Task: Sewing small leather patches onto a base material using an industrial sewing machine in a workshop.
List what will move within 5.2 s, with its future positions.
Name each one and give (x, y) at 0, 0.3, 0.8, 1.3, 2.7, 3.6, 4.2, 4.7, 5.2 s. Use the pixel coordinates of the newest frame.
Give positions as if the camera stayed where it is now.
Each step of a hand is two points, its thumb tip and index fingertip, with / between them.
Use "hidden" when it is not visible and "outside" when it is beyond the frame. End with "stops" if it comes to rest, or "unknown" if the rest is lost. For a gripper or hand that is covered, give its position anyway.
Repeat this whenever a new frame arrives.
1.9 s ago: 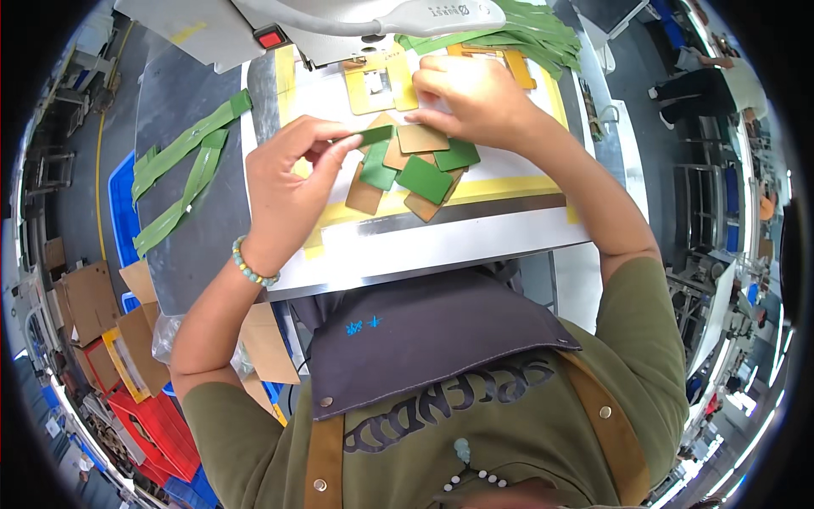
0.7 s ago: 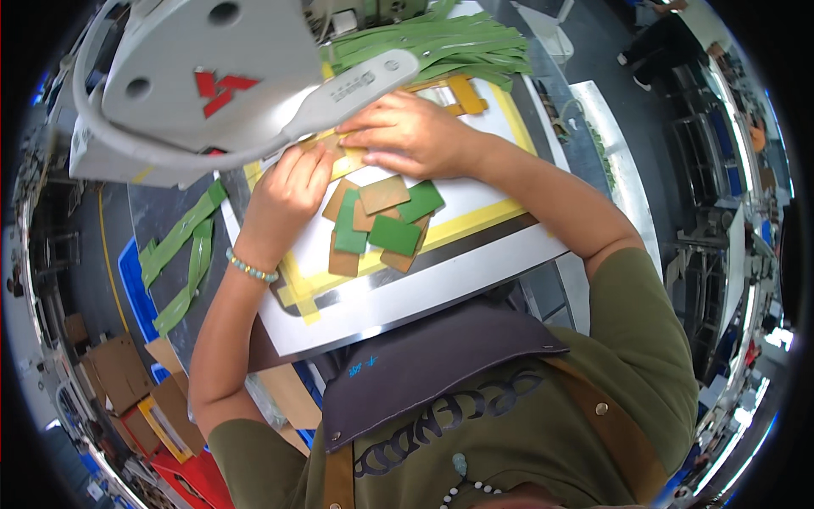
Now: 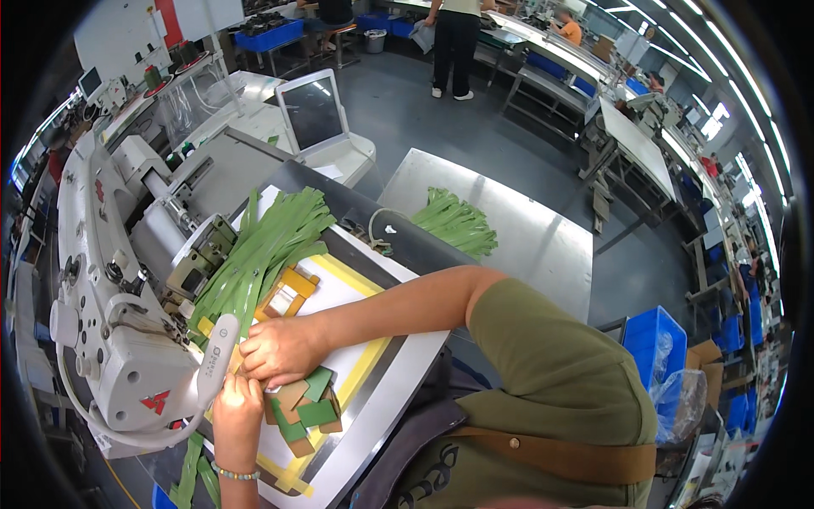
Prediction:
green zipper: hidden hidden hidden hidden (297, 279) (287, 305) (282, 322) (276, 328) (273, 332)
left hand: (247, 396)/(247, 393) (252, 405)/(250, 385) (251, 403)/(245, 384) (253, 404)/(250, 386) (255, 401)/(244, 381) (259, 398)/(246, 382) (266, 395)/(250, 377) stops
right hand: (275, 388)/(259, 376) (271, 364)/(250, 362) (284, 391)/(251, 378) (273, 382)/(253, 371) (257, 352)/(251, 346) (272, 348)/(257, 364) (226, 306)/(206, 295) (274, 325)/(271, 328) (261, 335)/(251, 335)

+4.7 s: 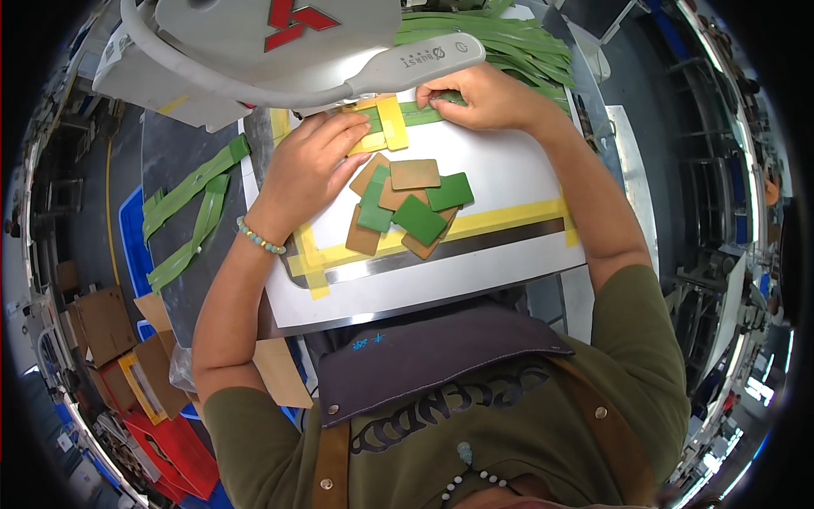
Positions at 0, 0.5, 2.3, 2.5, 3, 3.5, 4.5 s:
green zipper: (443, 108) (433, 110) (486, 99) (486, 100) (485, 98) (485, 98) (507, 95)
right hand: (441, 105)/(433, 105) (415, 102)/(404, 93) (412, 131)/(389, 127) (409, 136)/(386, 133) (405, 144)/(387, 133) (403, 145)/(390, 135) (429, 138)/(403, 122)

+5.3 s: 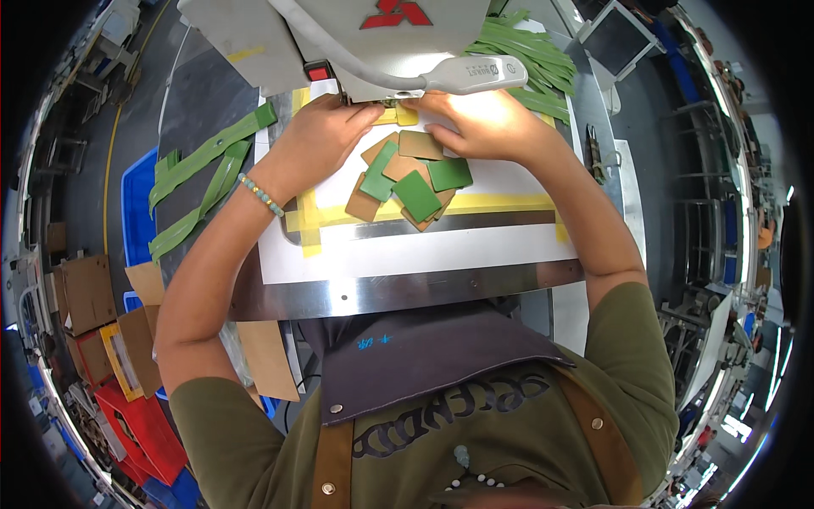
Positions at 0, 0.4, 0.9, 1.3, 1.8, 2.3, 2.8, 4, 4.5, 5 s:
green and tan leather patch: (391, 108) (390, 104) (390, 104) (367, 105) (336, 109) (306, 114) hidden (280, 129) stops
green and tan leather patch: (421, 145) (421, 145) (421, 145) (421, 145) (421, 145) (432, 166) (397, 120) (401, 181) (368, 149) (392, 119)
green zipper: (528, 99) (526, 102) (532, 117) (400, 169) (241, 188) (222, 122) (224, 141) stops
left hand: (360, 131)/(378, 114) (343, 131)/(355, 111) (347, 116)/(342, 103) (380, 163)/(375, 124) (213, 127)/(234, 123) (299, 156)/(308, 133) (379, 131)/(387, 123) (381, 211)/(406, 191) (348, 183)/(368, 159) (364, 141)/(378, 132)
right hand: (440, 125)/(416, 105) (437, 126)/(417, 106) (439, 106)/(444, 95) (427, 211)/(449, 207) (460, 173)/(456, 154) (430, 152)/(422, 128) (419, 140)/(393, 120) (416, 166)/(405, 172) (427, 134)/(403, 123) (442, 130)/(415, 120)

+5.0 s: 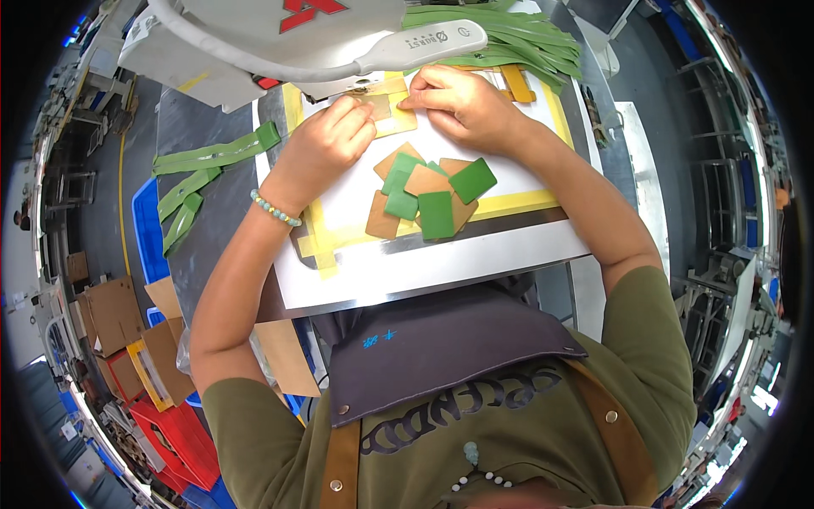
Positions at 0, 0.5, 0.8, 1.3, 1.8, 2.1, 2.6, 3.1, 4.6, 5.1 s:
green zipper: hidden hidden hidden hidden hidden hidden hidden hidden (464, 91) (488, 88)
left hand: (354, 134)/(367, 123) (359, 134)/(372, 121) (363, 134)/(374, 124) (338, 134)/(354, 107) (351, 129)/(369, 108) (344, 137)/(355, 121) (339, 134)/(353, 120) (342, 135)/(357, 119) (372, 141)/(374, 116) (372, 141)/(376, 117)
right hand: (433, 111)/(403, 105) (424, 110)/(398, 102) (411, 122)/(386, 111) (403, 128)/(372, 116) (395, 134)/(379, 126) (442, 31)/(431, 19) (473, 3)/outside (457, 14)/(454, 10) (528, 67)/(524, 59) (423, 128)/(395, 117)

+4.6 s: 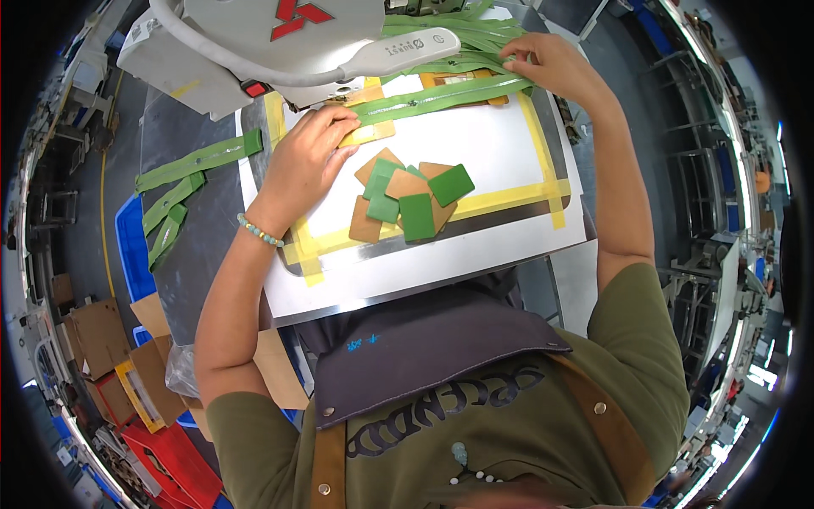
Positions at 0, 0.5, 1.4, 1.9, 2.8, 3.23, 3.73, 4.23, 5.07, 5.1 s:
green zipper: (439, 97) (463, 92) (430, 102) (440, 98) (467, 92) (468, 91) (469, 91) (468, 94) (485, 86) (485, 87)
left hand: (352, 149)/(353, 124) (352, 149)/(355, 125) (353, 149)/(357, 127) (354, 151)/(353, 128) (347, 169)/(353, 129) (350, 154)/(358, 127) (343, 153)/(358, 126) (336, 158)/(355, 135) (333, 151)/(351, 132) (334, 151)/(351, 132)
right hand: (500, 71)/(496, 63) (401, 134)/(373, 124) (419, 78)/(405, 71) (421, 113)/(403, 109) (398, 159)/(363, 132) (401, 142)/(381, 124) (395, 147)/(376, 126) (397, 145)/(378, 126) (409, 137)/(390, 117) (410, 137)/(390, 117)

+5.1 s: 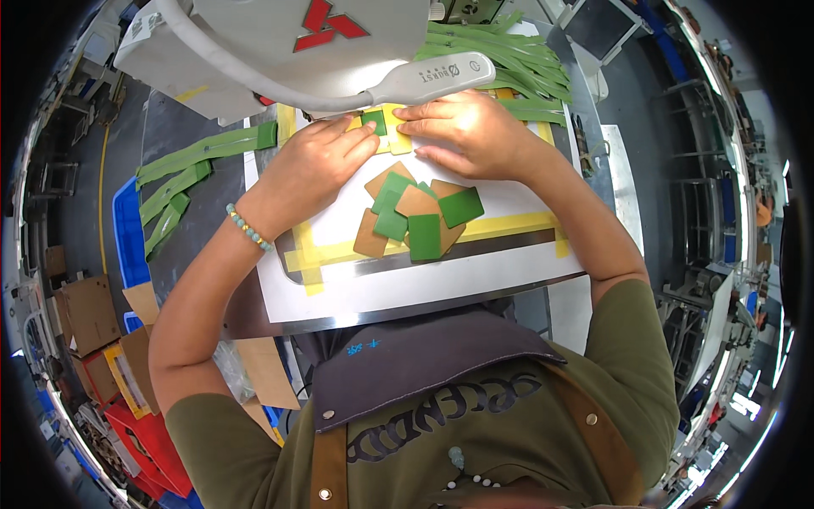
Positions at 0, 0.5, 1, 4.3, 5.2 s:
green and tan leather patch: (374, 122) (369, 124) (373, 118) hidden (269, 147)
green zipper: (509, 109) (512, 110) (516, 101) (379, 260) (283, 246)
left hand: (347, 158)/(367, 140) (344, 157)/(362, 136) (346, 151)/(355, 131) (415, 188)/(410, 170) (243, 139)/(286, 132)
right hand: (426, 152)/(408, 129) (420, 148)/(401, 129) (417, 131)/(402, 111) unknown

